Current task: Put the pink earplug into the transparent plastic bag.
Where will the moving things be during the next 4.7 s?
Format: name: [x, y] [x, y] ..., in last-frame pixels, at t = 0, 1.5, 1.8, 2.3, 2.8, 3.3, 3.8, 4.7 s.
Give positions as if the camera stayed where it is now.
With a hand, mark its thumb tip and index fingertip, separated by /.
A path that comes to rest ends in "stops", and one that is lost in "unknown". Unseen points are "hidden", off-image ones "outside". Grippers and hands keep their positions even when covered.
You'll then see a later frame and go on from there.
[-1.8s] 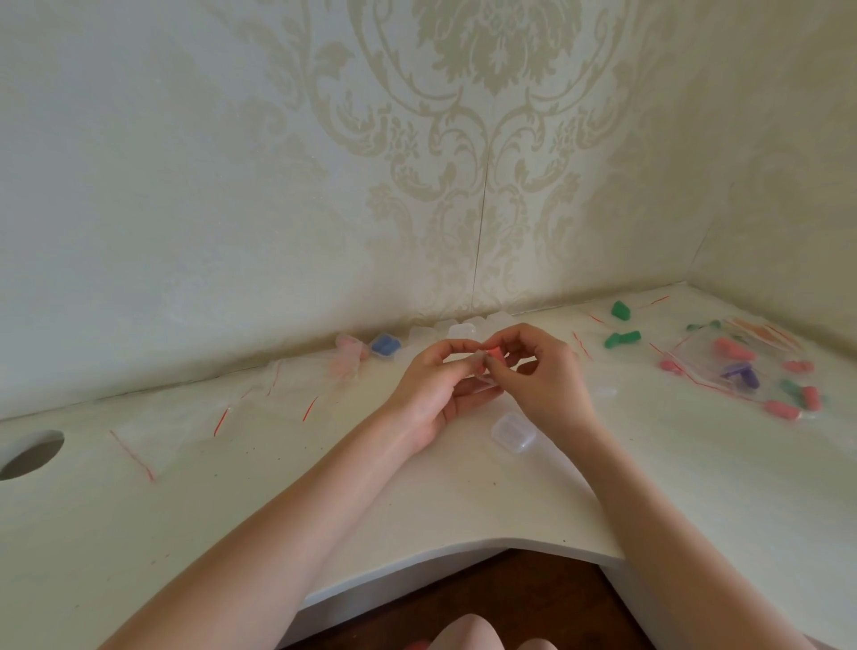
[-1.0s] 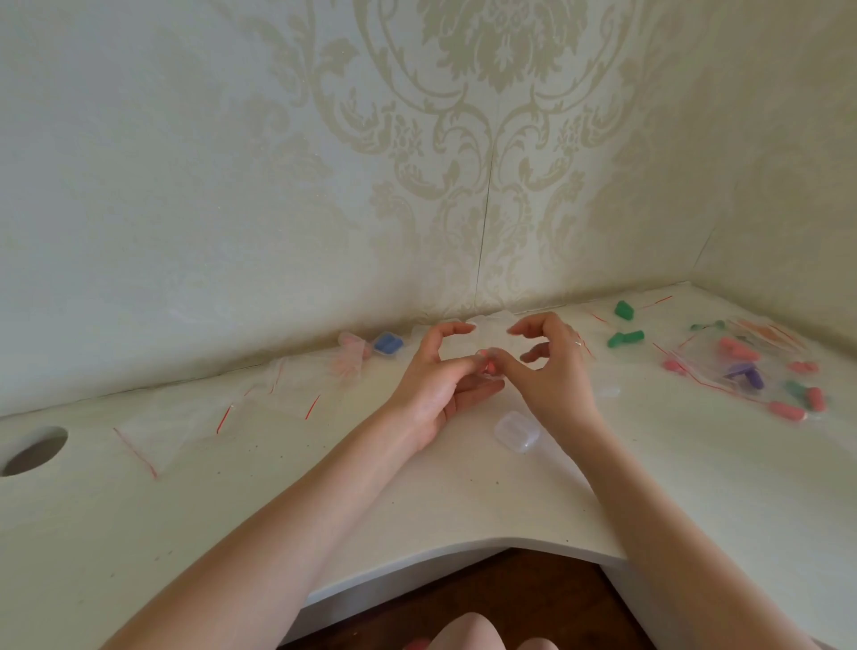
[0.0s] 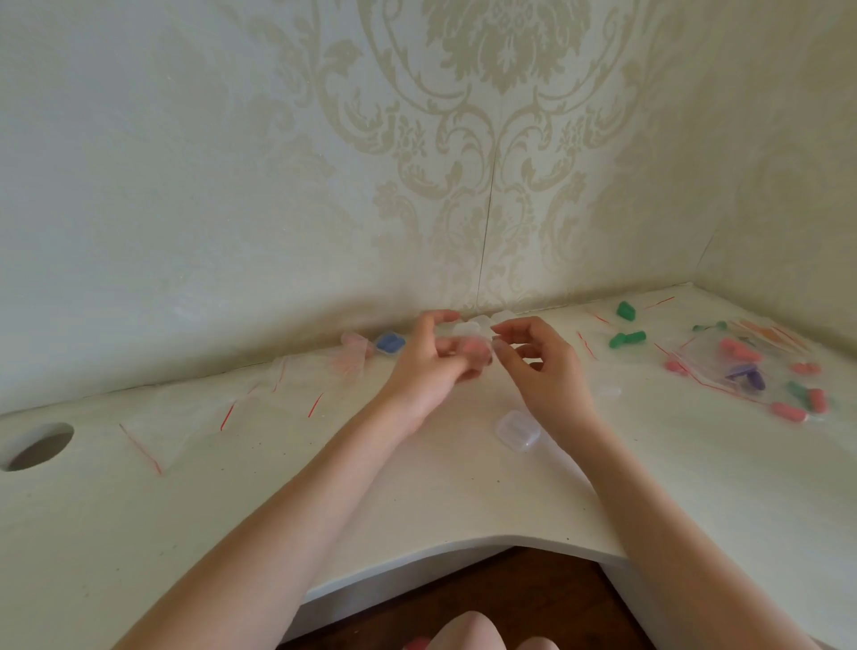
small clear plastic earplug case: [470, 347] [365, 336] stops
pink foam earplug: [471, 350] [365, 337] stops
clear zip bag with red seal: [331, 369] [284, 384] [279, 407] [290, 392] [280, 389] stops
clear zip bag with red seal: [724, 352] [724, 352] [724, 352] [724, 352] [724, 352] [724, 352] [715, 346] [564, 358]
pair of pink foam earplugs: [739, 350] [739, 350] [739, 350] [739, 350] [739, 350] [739, 350] [722, 339] hidden
left hand: [483, 348]/[464, 317] [240, 357]/[270, 361] [292, 406]/[286, 385] [314, 400]/[279, 334] [574, 464]/[581, 383] [585, 388]/[594, 344] [586, 383]/[587, 359] [567, 337]/[569, 336]
right hand: [499, 340]/[498, 329] [520, 337]/[507, 338] [520, 347]/[506, 344] [525, 351]/[511, 348] [683, 328]/[664, 312] [728, 391]/[714, 371] [719, 354]/[708, 358] [580, 339]/[594, 340]

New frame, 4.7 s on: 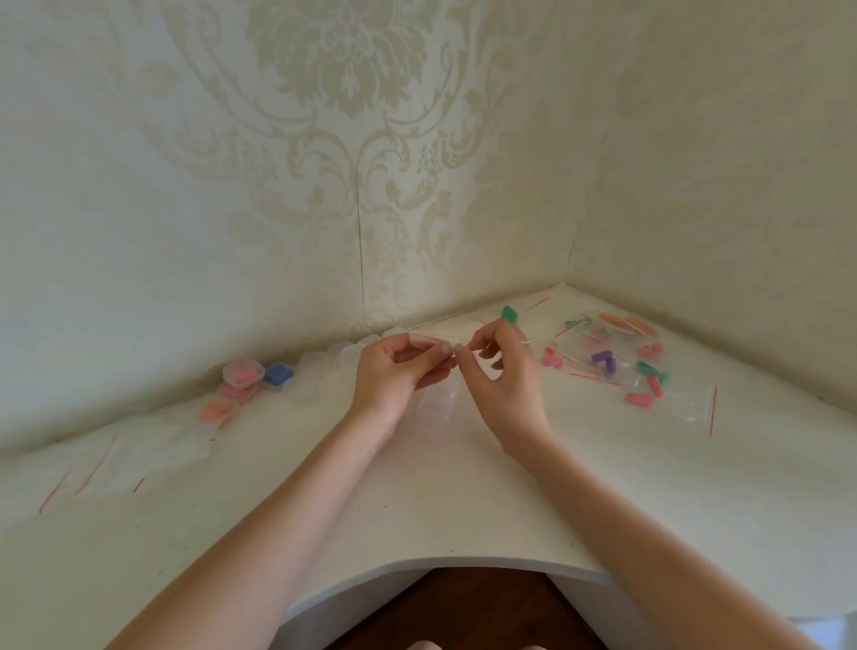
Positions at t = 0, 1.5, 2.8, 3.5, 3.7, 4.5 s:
clear zip bag with red seal: [449, 369] [455, 379] [479, 340] [466, 362] stops
pair of pink foam earplugs: hidden hidden [455, 334] [445, 359] [453, 364] [468, 364]
left hand: [445, 349]/[448, 347] [446, 349]/[448, 372] [431, 332]/[425, 330] [434, 342]/[412, 327] [440, 357]/[421, 332] [442, 354]/[422, 349]
right hand: [458, 349]/[470, 348] [463, 354]/[468, 369] [482, 350]/[476, 312] [466, 353]/[452, 353] [467, 369]/[444, 352] [450, 362]/[445, 351]

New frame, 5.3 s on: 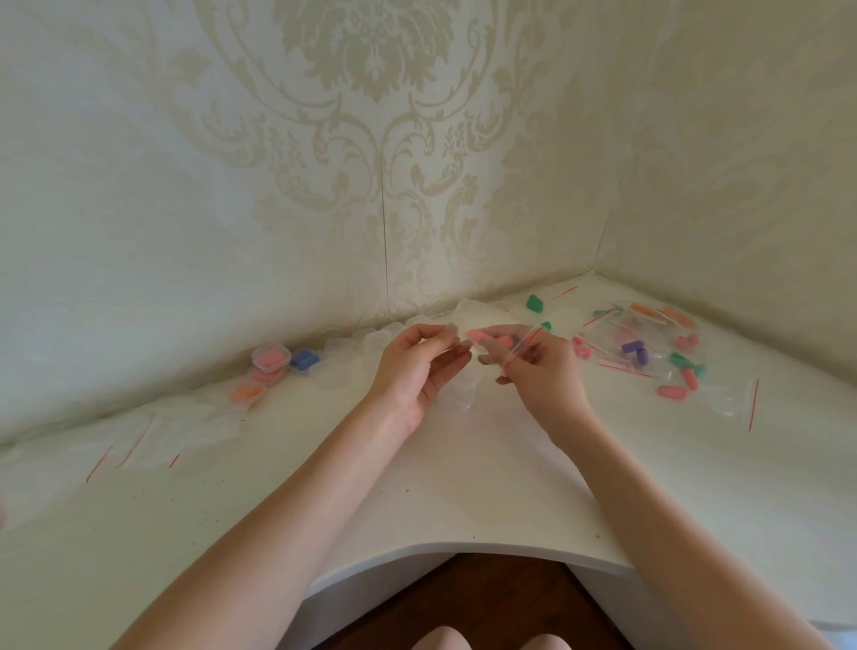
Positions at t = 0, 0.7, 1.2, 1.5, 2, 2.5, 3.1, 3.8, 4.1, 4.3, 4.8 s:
clear zip bag with red seal: [490, 335] [336, 337] [162, 403] [155, 402] [142, 401] stops
pair of pink foam earplugs: [479, 336] [534, 338] [541, 358] [542, 355] hidden hidden hidden hidden hidden hidden hidden
small clear plastic earplug case: [458, 394] [458, 394] [458, 394] [458, 394] [465, 370] [451, 354] [456, 363] [454, 361] [464, 371] [470, 359] [464, 373]
left hand: [457, 332]/[451, 334] [297, 318]/[288, 309] [107, 393]/[141, 389] [155, 379]/[178, 381] [466, 404]/[475, 369] [457, 356]/[455, 323] [460, 343]/[470, 348] [473, 377]/[456, 343] [473, 387]/[476, 346] [482, 373]/[468, 340] [463, 385]/[477, 365]
right hand: [482, 334]/[476, 334] [529, 334]/[526, 334] [539, 371]/[534, 355] [539, 366]/[540, 354] [523, 359]/[491, 355] [465, 357]/[460, 347] [457, 362]/[472, 376] [465, 347]/[456, 382] [479, 358]/[473, 382] [491, 357]/[481, 374] [491, 339]/[471, 362]

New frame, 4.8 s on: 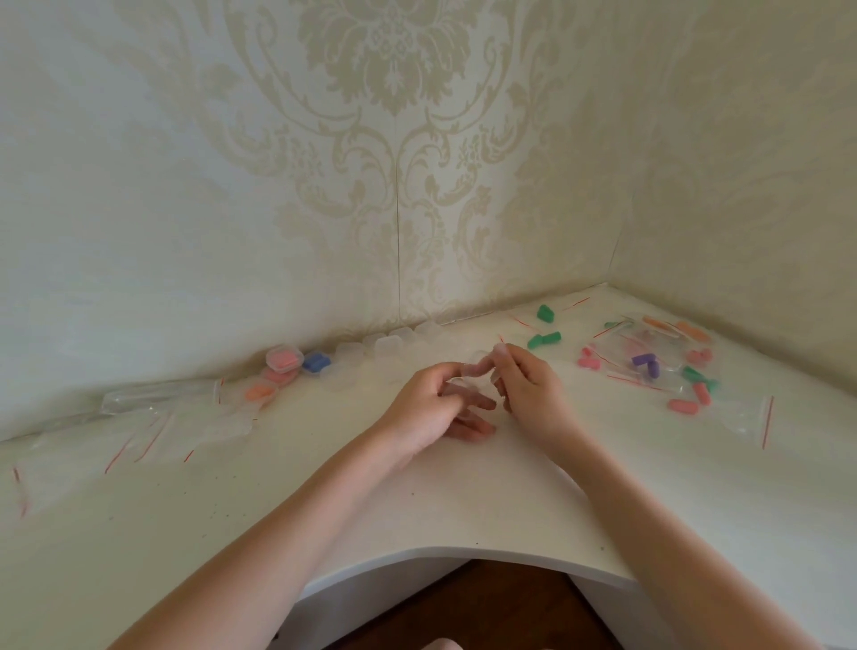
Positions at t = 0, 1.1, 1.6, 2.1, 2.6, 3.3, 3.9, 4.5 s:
small clear plastic earplug case: [471, 379] [461, 378] [465, 372] [467, 379] [468, 383] [466, 377] [463, 381] [308, 308]
left hand: [470, 392]/[485, 372] [468, 370]/[489, 370] [478, 364]/[492, 368] [470, 373]/[487, 368] [470, 378]/[486, 373] [464, 368]/[483, 369] [471, 380]/[478, 362] [314, 308]/[315, 296]
right hand: [499, 347]/[478, 369] [463, 381]/[468, 378] [473, 367]/[461, 364] [494, 346]/[482, 338] [475, 364]/[479, 362] [494, 344]/[489, 371] [472, 368]/[473, 352] [496, 359]/[489, 350]

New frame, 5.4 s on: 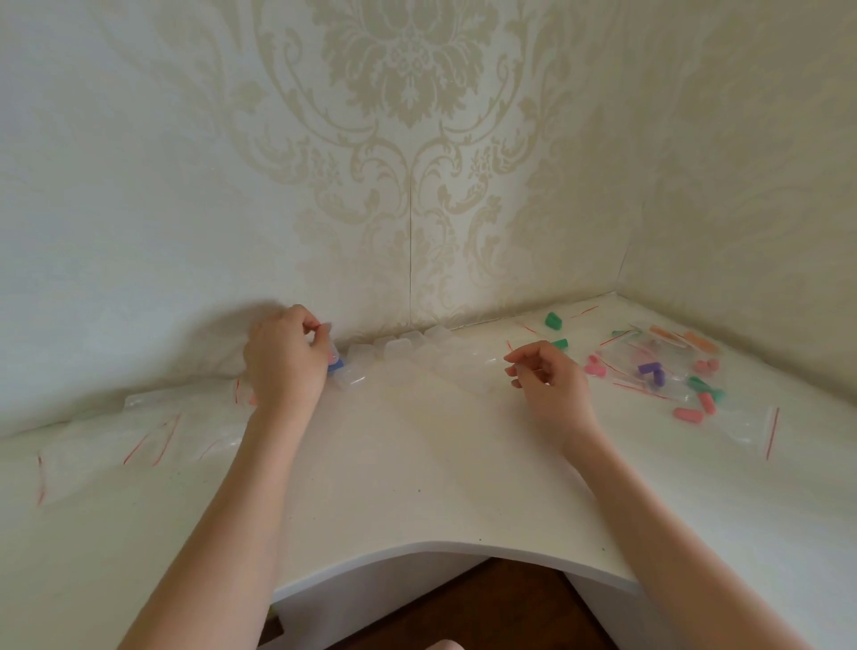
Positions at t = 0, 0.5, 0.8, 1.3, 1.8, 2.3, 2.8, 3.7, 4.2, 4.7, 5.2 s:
clear zip bag with red seal: [633, 351] [633, 351] [621, 346] [495, 359] [486, 376] [481, 379] [483, 380] [478, 379] [475, 370] [472, 379] [486, 353]
left hand: [321, 327]/[315, 334] [469, 409]/[468, 403] [468, 400]/[470, 400] [488, 383]/[476, 384] [490, 368]/[480, 376] [470, 363]/[474, 372] [496, 369]/[478, 390] [499, 366]/[478, 391] [472, 369]/[461, 395] [462, 354]/[452, 376] [456, 342]/[446, 341]
right hand: [525, 366]/[509, 359] [610, 379]/[606, 383] [626, 360]/[621, 364] [513, 353]/[509, 356] [477, 381]/[502, 391] [487, 367]/[497, 382] [487, 361]/[492, 375] [478, 360]/[486, 383] [490, 359]/[495, 382] [487, 390]/[476, 383] [479, 358]/[476, 324]

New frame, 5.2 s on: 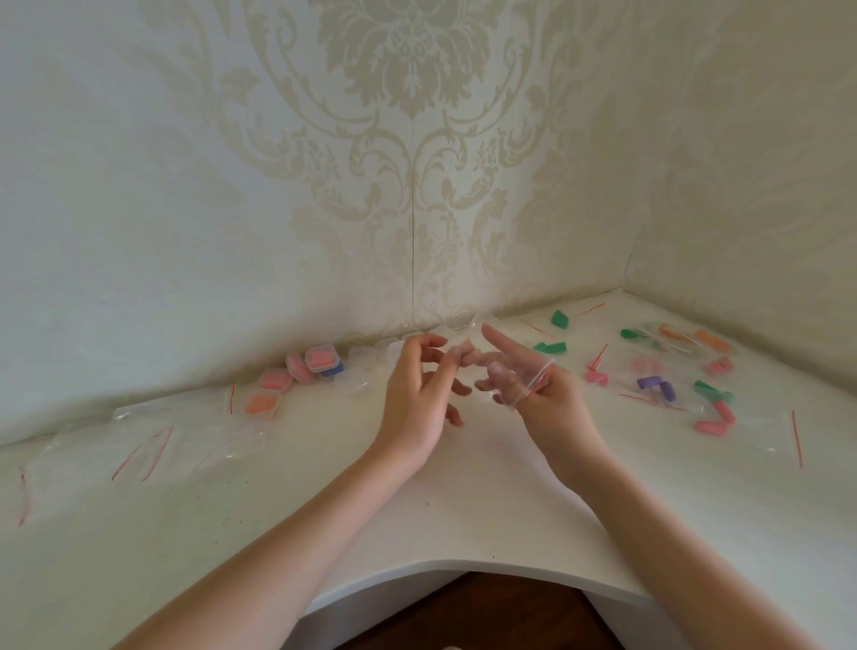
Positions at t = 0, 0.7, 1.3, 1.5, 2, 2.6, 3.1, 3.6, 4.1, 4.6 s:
clear zip bag with red seal: [498, 359] [501, 379] [481, 376] [472, 376] [462, 365] [411, 356] [203, 367] [199, 376] [195, 386] [195, 386]
pale pink foam earplug: [469, 354] [491, 379] [486, 388] [484, 390] [485, 387] [506, 372] [503, 378] [502, 384] hidden hidden
left hand: [463, 345]/[452, 344] [479, 379]/[476, 378] [447, 363]/[443, 364] [438, 362]/[435, 363] [414, 353]/[417, 357] [353, 337]/[363, 335] [146, 366]/[160, 365] [262, 357]/[269, 339] [344, 408]/[372, 377] [396, 392]/[372, 354]
right hand: [489, 362]/[484, 326] [486, 369]/[477, 384] [477, 389]/[471, 361] [480, 391]/[475, 392] [480, 386]/[474, 399] [506, 361]/[498, 382] [504, 368]/[496, 394] [507, 378]/[489, 390] [506, 387]/[493, 401] [487, 360]/[494, 411]

